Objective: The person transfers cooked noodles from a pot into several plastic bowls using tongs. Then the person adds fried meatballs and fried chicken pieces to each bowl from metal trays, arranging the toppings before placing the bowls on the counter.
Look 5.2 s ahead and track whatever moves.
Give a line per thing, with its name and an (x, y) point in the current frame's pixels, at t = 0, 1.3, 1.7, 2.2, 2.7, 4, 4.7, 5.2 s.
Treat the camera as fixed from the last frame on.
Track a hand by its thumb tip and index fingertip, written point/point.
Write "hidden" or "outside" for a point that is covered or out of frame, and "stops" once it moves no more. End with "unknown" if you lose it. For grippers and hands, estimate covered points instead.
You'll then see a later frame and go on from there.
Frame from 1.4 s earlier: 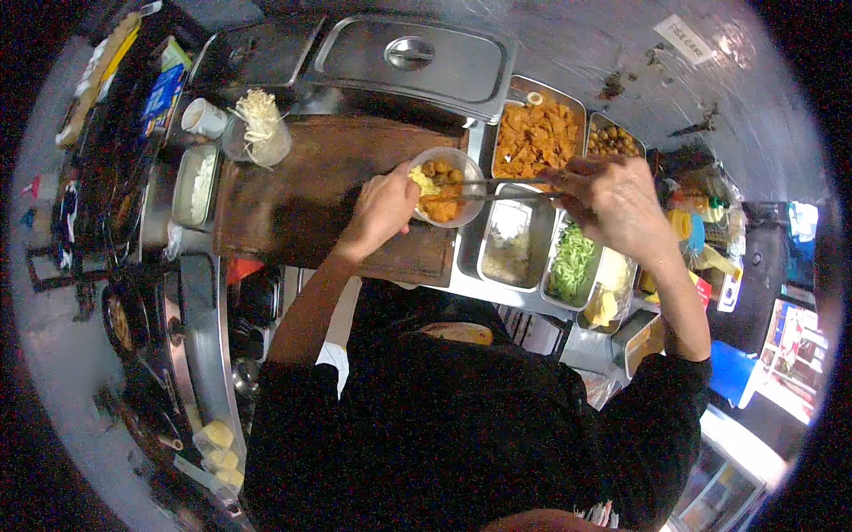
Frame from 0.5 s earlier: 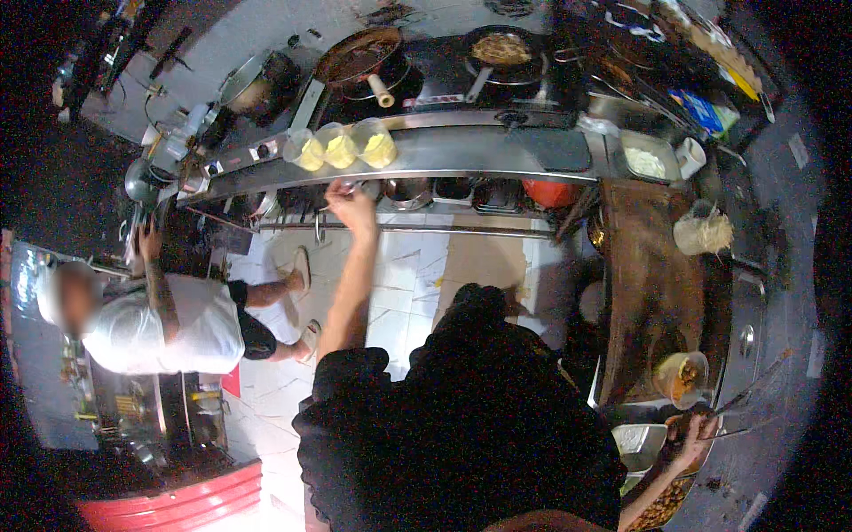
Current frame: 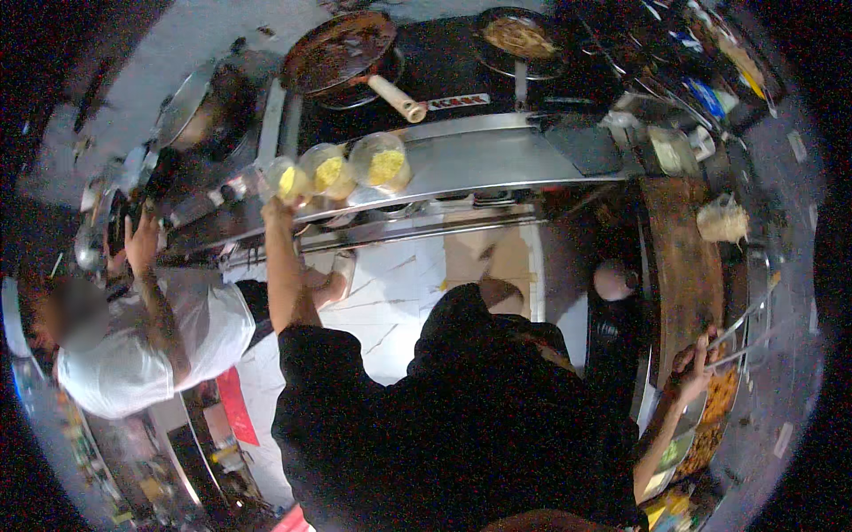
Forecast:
metal tongs: (739, 335) (689, 496) (689, 479) (701, 492) (696, 481) (713, 458) (719, 464) (714, 468)
clear plastic bowl of noodles: (285, 181) (686, 359) (727, 432) (721, 419) stops
left hand: (270, 187)/(278, 188) (692, 345)/(698, 333) (726, 409)/(733, 405) (725, 402)/(725, 399) stops
right hand: (703, 339)/(710, 330) (681, 506)/(683, 511) (683, 492)/(684, 495) (693, 507)/(697, 509) (692, 496)/(692, 499) (709, 471)/(707, 472) (711, 484)/(719, 479) (706, 486)/(708, 488)

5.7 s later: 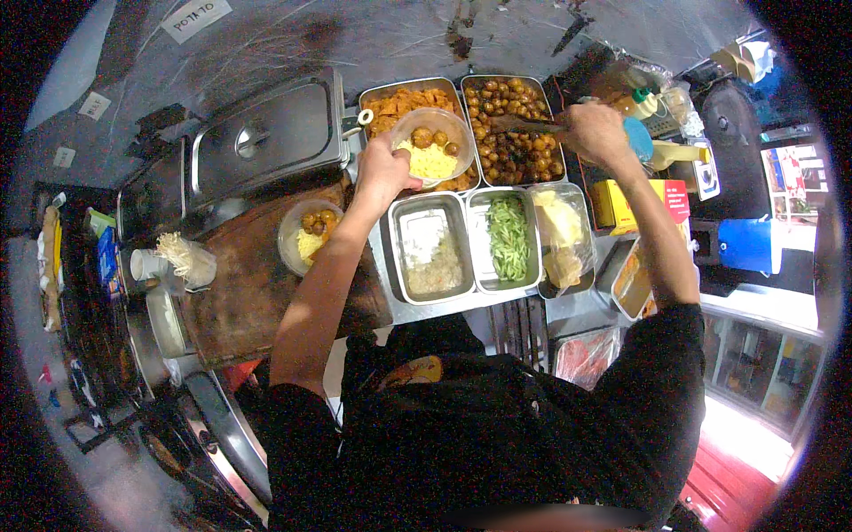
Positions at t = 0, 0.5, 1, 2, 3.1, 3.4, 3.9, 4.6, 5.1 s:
metal tongs: (535, 126) (525, 126) (533, 114) (470, 117) (520, 164) (524, 157) (520, 95) (436, 102) (512, 88)
clear plastic bowl of noodles: (433, 146) (436, 144) (431, 198) (391, 230) (431, 163) (431, 166) (410, 189) (403, 212) (395, 199)
left hand: (403, 152)/(402, 137) (408, 146)/(408, 134) (387, 210)/(395, 181) (346, 246)/(356, 219) (395, 168)/(399, 144) (391, 173)/(399, 148) (371, 201)/(377, 169) (362, 229)/(369, 193) (357, 215)/(361, 187)
right hand: (569, 131)/(574, 123) (562, 146)/(558, 119) (568, 125)/(578, 113) (507, 125)/(518, 118) (587, 167)/(571, 132) (589, 168)/(572, 137) (553, 107)/(558, 92) (476, 98)/(480, 96) (558, 101)/(551, 82)

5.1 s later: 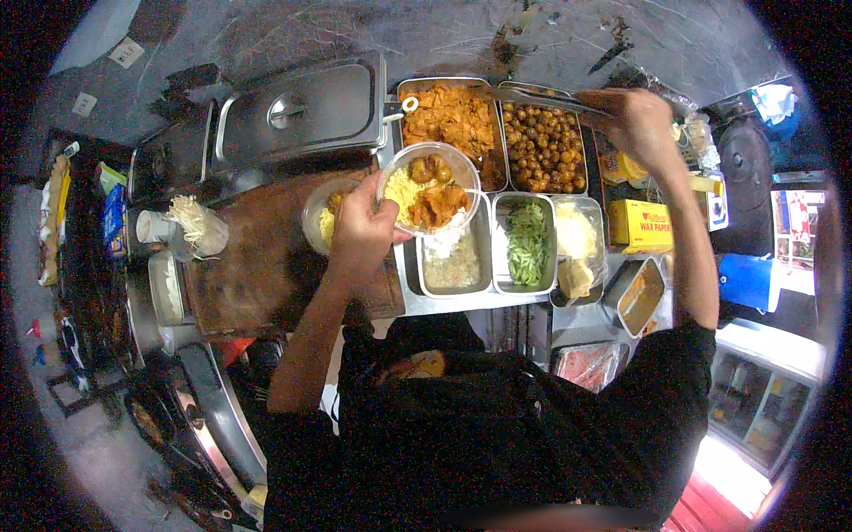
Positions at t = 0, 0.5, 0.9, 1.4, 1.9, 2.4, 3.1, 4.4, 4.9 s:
metal tongs: (552, 100) (562, 190) (538, 202) (444, 126) (318, 123) (539, 153) (561, 147) (560, 162) (587, 115)
clear plastic bowl of noodles: (430, 189) (451, 198) (431, 198) (248, 258) (259, 244) stops
clear plastic bowl of noodles: hidden (263, 504) (263, 504) (263, 504) (263, 504) (268, 499) (421, 258) (496, 152) (486, 148)
left hand: (390, 200)/(396, 173) (410, 209)/(414, 174) (386, 218)/(381, 177) (239, 276)/(235, 258) (242, 453)/(240, 444) (262, 490)/(263, 485) (371, 271)/(371, 243) (469, 140)/(458, 160) (458, 137)/(450, 153)
right hand: (594, 118)/(589, 99) (630, 209)/(617, 169) (620, 222)/(610, 174) (531, 167)/(513, 133) (425, 151)/(412, 163) (586, 214)/(553, 193) (586, 165)/(588, 147) (594, 190)/(588, 152) (616, 134)/(620, 129)

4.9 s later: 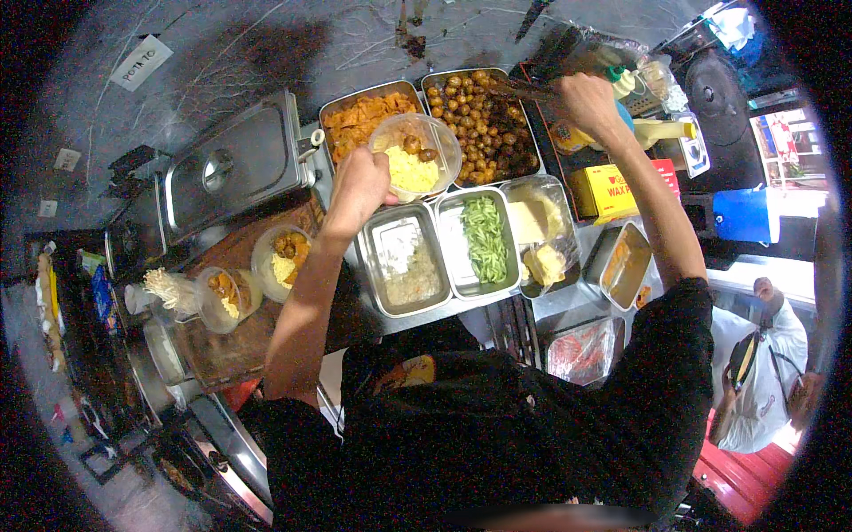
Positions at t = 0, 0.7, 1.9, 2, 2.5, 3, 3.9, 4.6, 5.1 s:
metal tongs: (526, 89) (526, 82) (480, 88) (506, 76) (474, 127) (488, 96) (393, 107) (479, 85) (473, 163)
clear plastic bowl of noodles: (414, 156) (413, 155) (399, 161) (397, 161) (402, 159) (389, 197) (339, 296) (370, 187) (375, 198)
left hand: (382, 152)/(382, 168) (379, 153)/(383, 165) (363, 161)/(369, 175) (361, 162)/(368, 177) (367, 160)/(370, 174) (344, 205)/(355, 200) (301, 303)/(309, 296) (333, 190)/(345, 191) (334, 201)/(331, 186)
right hand: (562, 101)/(566, 94) (559, 86)/(569, 78) (514, 88)/(519, 84) (535, 79)/(537, 73) (543, 136)/(525, 108) (530, 107)/(537, 85) (434, 98)/(439, 93) (569, 88)/(551, 60) (556, 156)/(520, 120)

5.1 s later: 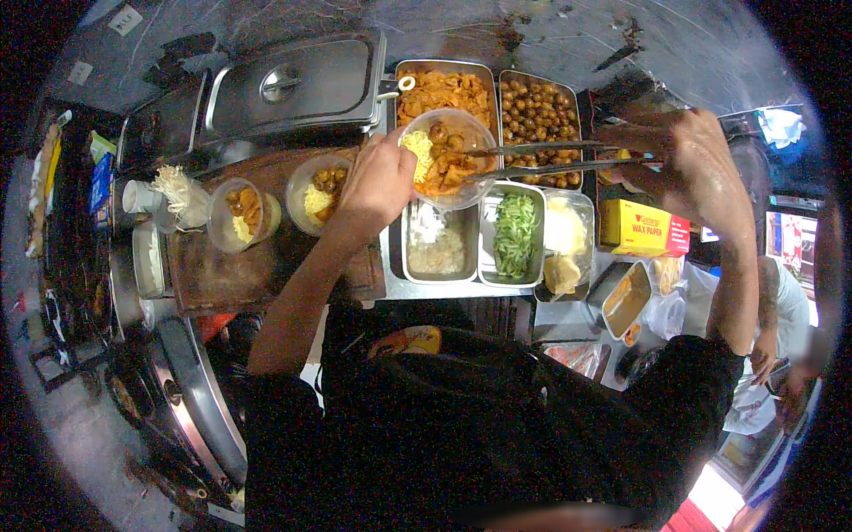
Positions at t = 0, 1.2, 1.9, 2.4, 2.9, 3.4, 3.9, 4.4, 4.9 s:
metal tongs: (559, 157) (545, 94) (534, 84) (549, 89) (384, 250) (401, 171) (453, 217) (619, 139) (615, 174)
clear plastic bowl of noodles: (446, 158) (415, 227) (297, 295) (311, 269) (301, 270) stops
clear plastic bowl of noodles: (247, 498) (247, 498) (247, 498) (247, 498) (247, 498) (247, 498) (244, 485) (257, 397) (406, 237)
left hand: (405, 148)/(400, 134) (362, 239)/(364, 205) (285, 319)/(277, 299) (297, 286)/(290, 266) (274, 325)/(264, 304) (271, 489)/(272, 487) (237, 486)/(240, 480) (247, 426)/(248, 403) (348, 243)/(347, 219)
right hand: (629, 177)/(611, 137) (580, 113)/(589, 105) (567, 96)/(568, 87) (607, 121)/(597, 90) (431, 249)/(414, 220) (438, 135)/(428, 117) (427, 206)/(465, 224) (627, 149)/(634, 151) (639, 189)/(648, 183)

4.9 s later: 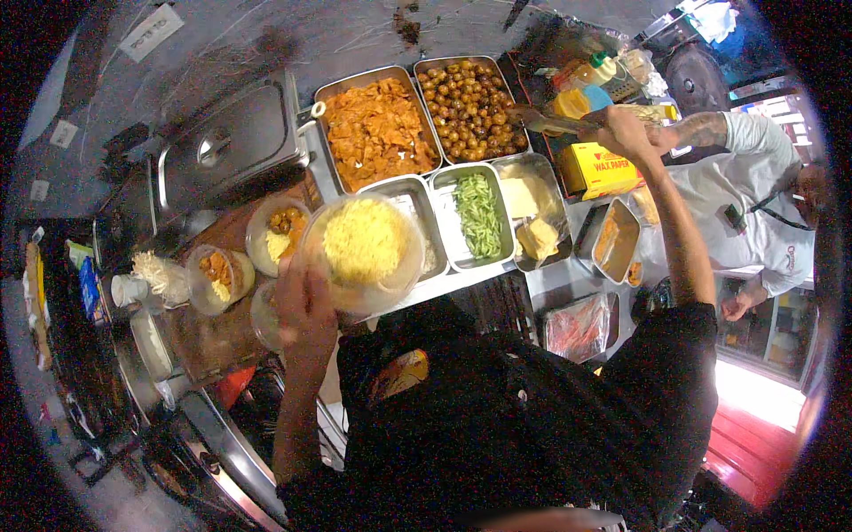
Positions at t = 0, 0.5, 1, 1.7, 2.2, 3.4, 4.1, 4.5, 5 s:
metal tongs: (562, 124) (557, 112) (544, 98) (551, 144) (540, 112) (518, 109) (548, 140) (541, 134) (503, 119)
clear plastic bowl of noodles: (362, 250) (404, 130) (415, 124) (407, 120) (420, 118) (421, 113) (397, 107) (401, 115) (415, 119)
left hand: (311, 272)/(305, 251) (371, 130)/(371, 133) (380, 128)/(378, 114) (368, 121)/(369, 115) (383, 122)/(383, 106) (385, 118)/(382, 95) (363, 113)/(361, 100) (365, 124)/(360, 105) (374, 122)/(372, 104)
right hand: (589, 130)/(598, 120) (585, 127)/(583, 112) (586, 120)/(587, 102) (563, 151)/(577, 142) (588, 134)/(584, 114) (566, 128)/(557, 102) (581, 151)/(584, 136) (566, 143)/(575, 133) (563, 142)/(556, 113)

